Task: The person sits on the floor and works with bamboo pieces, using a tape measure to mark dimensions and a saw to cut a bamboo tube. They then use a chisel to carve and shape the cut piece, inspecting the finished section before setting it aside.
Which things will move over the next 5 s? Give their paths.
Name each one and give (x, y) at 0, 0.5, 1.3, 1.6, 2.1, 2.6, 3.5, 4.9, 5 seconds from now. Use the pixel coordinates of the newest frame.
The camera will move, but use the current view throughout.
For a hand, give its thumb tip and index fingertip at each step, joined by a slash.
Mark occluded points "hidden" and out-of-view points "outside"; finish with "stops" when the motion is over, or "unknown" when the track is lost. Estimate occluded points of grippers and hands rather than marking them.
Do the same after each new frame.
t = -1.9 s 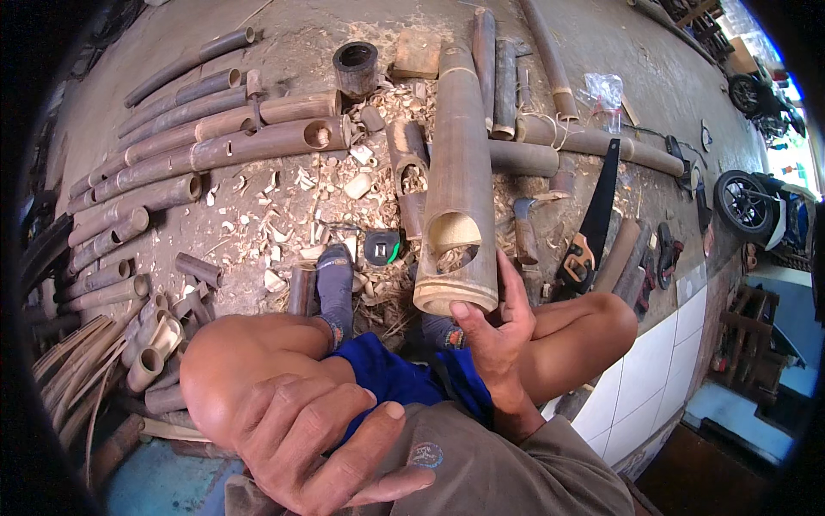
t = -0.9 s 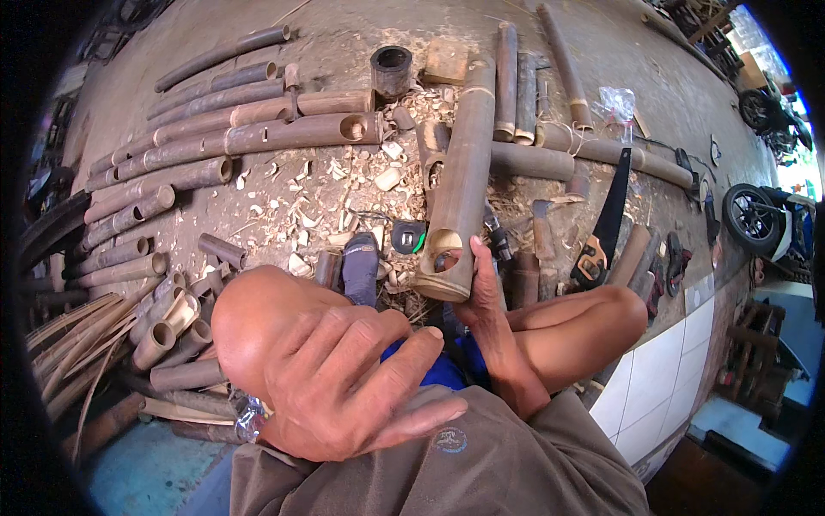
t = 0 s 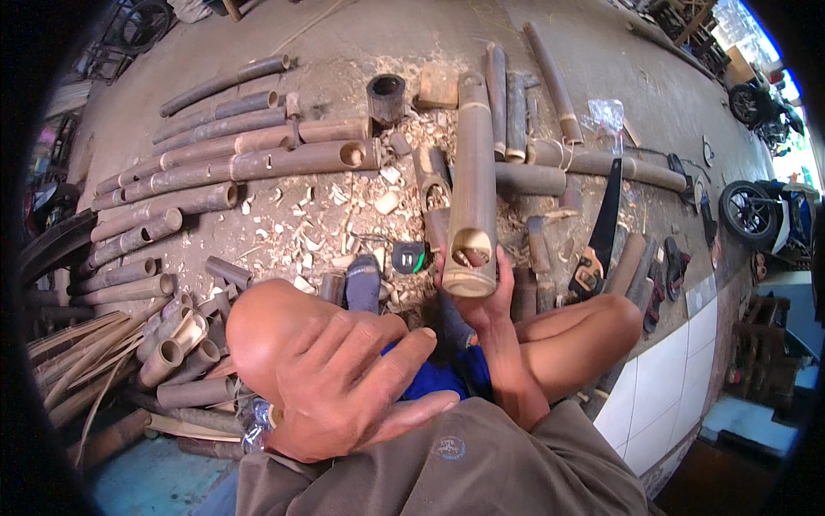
bamboo tube with oval hole: (473, 181) (473, 139) (466, 122) stops
half-split bamboo length: (191, 428) (191, 428) (191, 428) (191, 428) (191, 428) (191, 428) (192, 428) (243, 294) (242, 293)
left hand: (445, 392)/(420, 338) (468, 386)/(439, 340) (497, 360)/(461, 320) (513, 341)/(478, 308) (484, 365)/(450, 326) (200, 337)/(192, 341) (234, 432)/(234, 436) (272, 330)/(277, 330) (273, 328)/(278, 326)
right hand: (499, 247)/(455, 241) (503, 197)/(471, 188) (624, 182)/(601, 163) (634, 171)/(636, 158) (566, 167)/(567, 141) (566, 187)/(577, 160) unknown

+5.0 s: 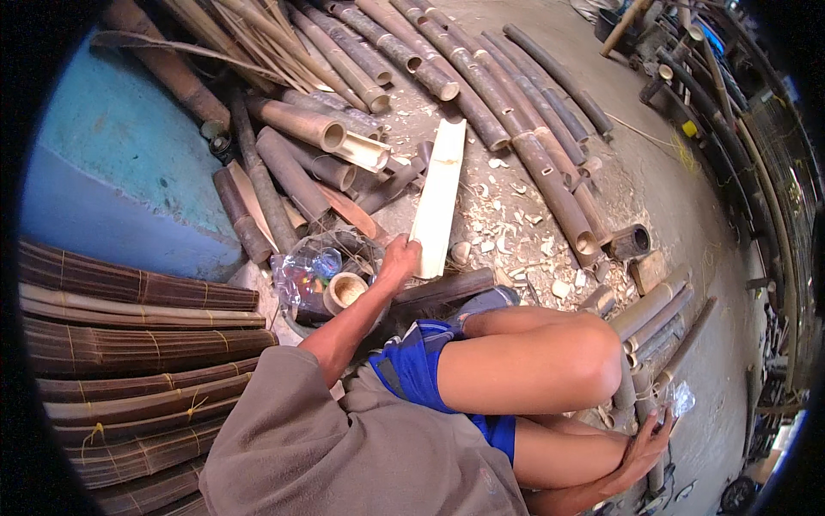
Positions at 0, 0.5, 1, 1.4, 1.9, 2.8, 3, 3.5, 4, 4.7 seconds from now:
half-split bamboo length: (438, 197) (451, 186) (446, 124) (457, 51) (474, 130) (556, 155) (596, 165) (605, 169) (602, 160) (579, 163)
machete: hidden hidden hidden hidden hidden (582, 475) (701, 479) (696, 328) (672, 401) (552, 298)
left hand: (418, 241)/(414, 241) (414, 202)/(434, 209) (456, 224)/(448, 235) (502, 214)/(475, 192) (417, 59)/(411, 31) (551, 70)/(540, 47) (604, 94)/(600, 73) (618, 113)/(617, 90) (614, 107)/(612, 80) (608, 112)/(589, 75)
right hand: (657, 411)/(670, 407) (651, 410)/(664, 408) (580, 473)/(580, 478) (543, 422)/(548, 426) (532, 396)/(544, 396) (592, 461)/(593, 451) (623, 466)/(629, 454) (573, 317)/(569, 314) (580, 320)/(575, 318) (520, 332)/(516, 337)

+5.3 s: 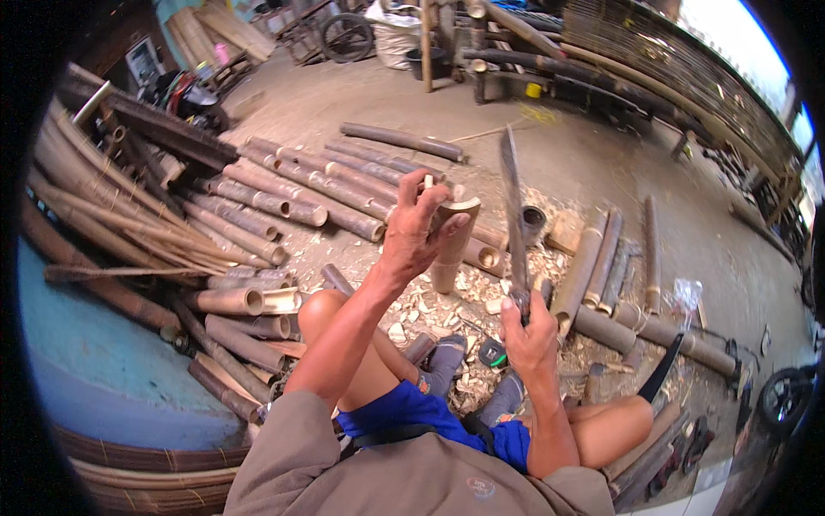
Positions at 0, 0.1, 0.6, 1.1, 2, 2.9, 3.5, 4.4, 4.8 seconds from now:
half-split bamboo length: (449, 245) (458, 250) (446, 253) (449, 249) (444, 249) (449, 238) (450, 238) (425, 195) (422, 218)
machete: (514, 219) (508, 202) (439, 178) (420, 176) (425, 174) (470, 153) (448, 176) (459, 200) (450, 243)
left hand: (463, 218)/(449, 191) (462, 225)/(453, 201) (452, 243)/(442, 228) (448, 245)/(444, 226) (440, 244)/(440, 225) (466, 270)/(442, 222) (389, 138)/(336, 81) (423, 94)/(413, 90) (411, 162)/(408, 152)
right hand: (508, 302)/(513, 307) (504, 290)/(511, 294) (457, 275)/(477, 266) (451, 279)/(473, 258) (452, 277)/(469, 261) (479, 268)/(498, 271) (481, 248)/(501, 250) (467, 233)/(487, 231) (455, 253)/(470, 253)

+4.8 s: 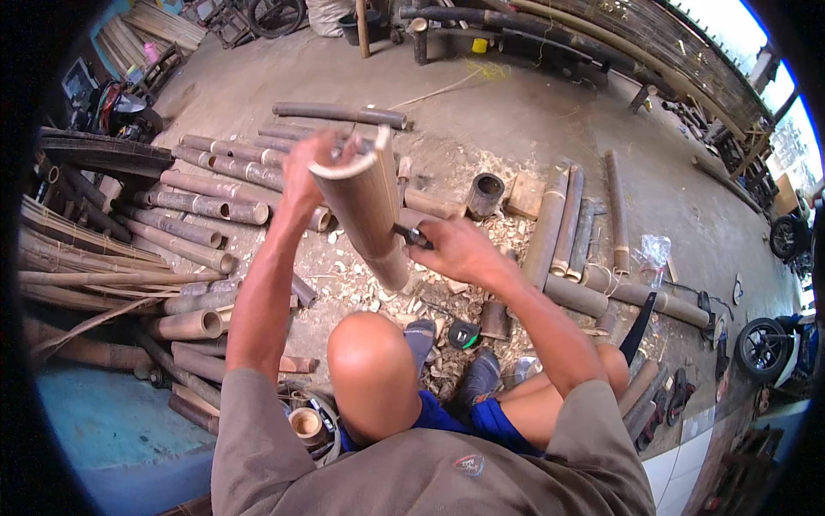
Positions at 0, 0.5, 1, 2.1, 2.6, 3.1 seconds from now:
half-split bamboo length: (369, 213) (402, 187) (344, 189) (251, 258) (230, 372) (233, 384)
machete: (405, 232) (436, 237) (398, 257) (400, 283) (404, 289) (415, 299)
left hand: (349, 148)/(344, 136) (384, 169)/(369, 160) (340, 191)/(334, 187) (247, 253)/(251, 248) (210, 359)/(206, 367) (214, 366)/(214, 389)
right hand: (412, 250)/(429, 244) (435, 252)/(459, 245) (401, 268)/(416, 263) (421, 305)/(432, 300) (432, 313)/(447, 303) (511, 224)/(520, 229)

